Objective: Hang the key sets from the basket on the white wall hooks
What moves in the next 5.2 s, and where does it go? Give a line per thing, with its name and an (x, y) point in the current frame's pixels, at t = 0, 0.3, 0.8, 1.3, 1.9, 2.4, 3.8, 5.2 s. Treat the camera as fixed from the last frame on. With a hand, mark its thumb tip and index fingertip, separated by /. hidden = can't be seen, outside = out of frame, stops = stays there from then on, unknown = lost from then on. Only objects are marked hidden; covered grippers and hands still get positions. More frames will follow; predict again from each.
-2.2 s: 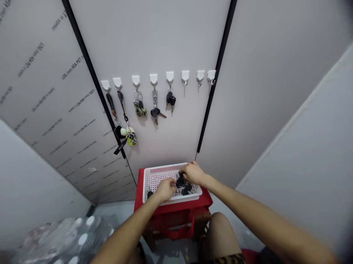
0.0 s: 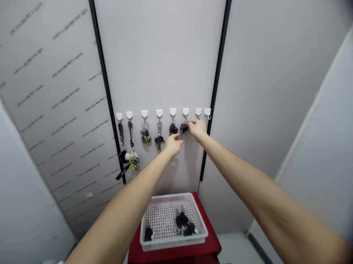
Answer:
black keys with metal clasp: (180, 219) (180, 219) (177, 221) (175, 222) (173, 218) (170, 203) (189, 149) (197, 130)
small black key bunch: (189, 229) (189, 229) (189, 229) (189, 229) (189, 229) (189, 229) (189, 229) (181, 222)
left hand: (183, 140)/(181, 134) (170, 181)/(172, 174) (173, 227)/(177, 221) (171, 232)/(176, 226) (165, 225)/(171, 226) (171, 200)/(169, 202) (185, 150)/(186, 148) (175, 227)/(180, 221)

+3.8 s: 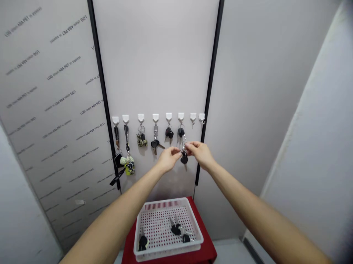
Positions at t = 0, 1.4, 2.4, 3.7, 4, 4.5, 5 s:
black keys with metal clasp: (184, 155) (192, 136) stops
small black key bunch: (177, 230) (176, 230) (185, 189) (201, 131) stops
left hand: (180, 155)/(181, 153) (170, 236)/(175, 230) (183, 192)/(183, 189) (185, 158)/(184, 152) (159, 174)/(158, 166) (143, 156)/(126, 134) (141, 156)/(126, 135)
right hand: (185, 145)/(185, 148) (182, 237)/(182, 231) (186, 182)/(186, 185) unknown

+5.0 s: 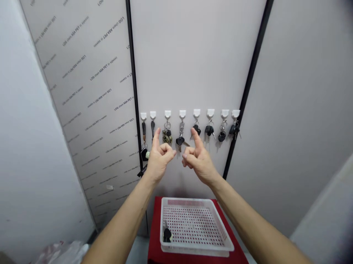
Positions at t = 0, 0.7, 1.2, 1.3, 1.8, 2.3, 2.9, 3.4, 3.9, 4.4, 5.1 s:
black key fob with dark and brown strap: (145, 144) (146, 137) (145, 138) (143, 132) (145, 123) (193, 196) (195, 215) (198, 222) stops
lanyard key set with neon yellow tag: (148, 155) (155, 159) (147, 158) (146, 153) (145, 145) (184, 214) (187, 222) (176, 224) stops
brass key bunch on large ring: (167, 135) (167, 135) (167, 135) (167, 135) (167, 135) (167, 135) (167, 135) (167, 136) (163, 129) (165, 122) (168, 126)
black keys with long silver clip: (180, 139) (181, 137) (183, 133) (184, 129) (188, 121) (202, 197) (208, 221) (210, 225) stops
black-headed key bunch with silver blades: (210, 131) (210, 131) (210, 131) (210, 131) (210, 131) (210, 131) (210, 131) (209, 130) (214, 119) (195, 139) (190, 136)
left hand: (176, 152)/(159, 130) (156, 145)/(146, 138) (146, 137)/(147, 136) (144, 132)/(146, 132) (147, 120)/(148, 120) (190, 197)/(194, 194) (187, 218)/(189, 214) (175, 142)/(165, 133) (164, 122)/(165, 124) (166, 106)/(167, 106) (166, 108)/(167, 106)
right hand: (184, 156)/(192, 130) (180, 135)/(183, 131) (185, 130)/(184, 134) (188, 125)/(186, 129) (188, 111)/(187, 116) (196, 185)/(198, 190) (204, 217)/(199, 217) (213, 130)/(219, 124) (219, 116)/(217, 115) (198, 134)/(197, 128) (200, 124)/(199, 125)

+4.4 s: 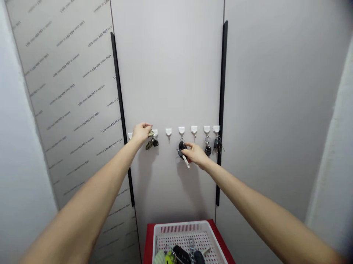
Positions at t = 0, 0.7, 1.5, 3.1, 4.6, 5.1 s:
brass key bunch on large ring: (152, 141) (155, 145) (154, 151) (178, 232) (184, 259) (184, 259)
black-headed key bunch: (182, 145) (182, 146) (178, 143) (196, 242) hidden hidden
black-headed key bunch with silver blades: (183, 155) (177, 153) (176, 160) (198, 251) hidden hidden
black keys with metal clasp: (208, 149) (208, 149) (208, 149) (208, 149) (209, 147) (218, 133)
small black key bunch: (217, 143) (217, 143) (217, 143) (217, 143) (218, 143) (220, 135)
left hand: (150, 127)/(151, 127) (151, 128)/(151, 127) (155, 137)/(155, 135) (179, 215)/(181, 210) unknown
right hand: (183, 151)/(183, 144) (184, 141)/(183, 142) (180, 137)/(180, 139) (205, 238)/(199, 242) (215, 147)/(213, 144) (219, 133)/(219, 132)

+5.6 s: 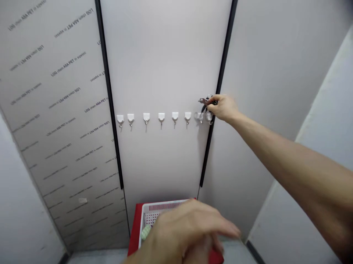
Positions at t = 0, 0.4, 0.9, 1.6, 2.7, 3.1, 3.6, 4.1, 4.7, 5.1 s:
lanyard key set with neon yellow tag: (146, 232) (146, 232) (146, 232) (146, 232) (151, 232) (154, 218) (150, 201) (135, 199) (111, 172) (117, 160)
black keys with metal clasp: (205, 102) (184, 197) (177, 218) hidden hidden hidden hidden hidden hidden hidden
small black key bunch: (210, 102) (189, 197) (181, 222) hidden hidden hidden hidden hidden hidden hidden
right hand: (208, 109)/(206, 107) (190, 201)/(185, 200) (185, 219)/(185, 223) (175, 161)/(173, 182) (162, 224)/(157, 219) (164, 216)/(161, 225) (166, 194)/(161, 202) (140, 174)/(144, 171) (115, 144)/(114, 142) (117, 126)/(118, 131)

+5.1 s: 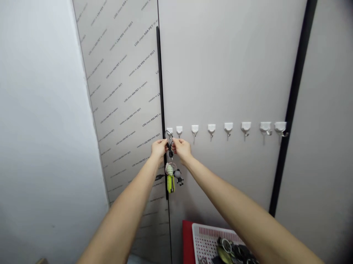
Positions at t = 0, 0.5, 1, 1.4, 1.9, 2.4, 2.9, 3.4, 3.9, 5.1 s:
brass key bunch on large ring: (224, 253) (224, 253) (224, 253) (224, 256) (229, 245) (220, 241) (218, 250) (194, 192) (181, 146) (179, 151)
left hand: (169, 139)/(167, 142) (171, 147)/(171, 148) (177, 193)/(176, 187) (219, 261)/(222, 256) outside/(226, 260) (217, 230)/(222, 238) (223, 240)/(223, 240) (195, 180)/(190, 181) (180, 150)/(182, 144) outside/(229, 259)
right hand: (173, 138)/(173, 143) (172, 150)/(172, 151) (220, 240)/(216, 237) outside/(227, 256) (237, 240)/(230, 235) (232, 246)/(226, 240) (228, 228)/(217, 219) (197, 177)/(198, 181) (182, 136)/(182, 140) outside/(241, 262)

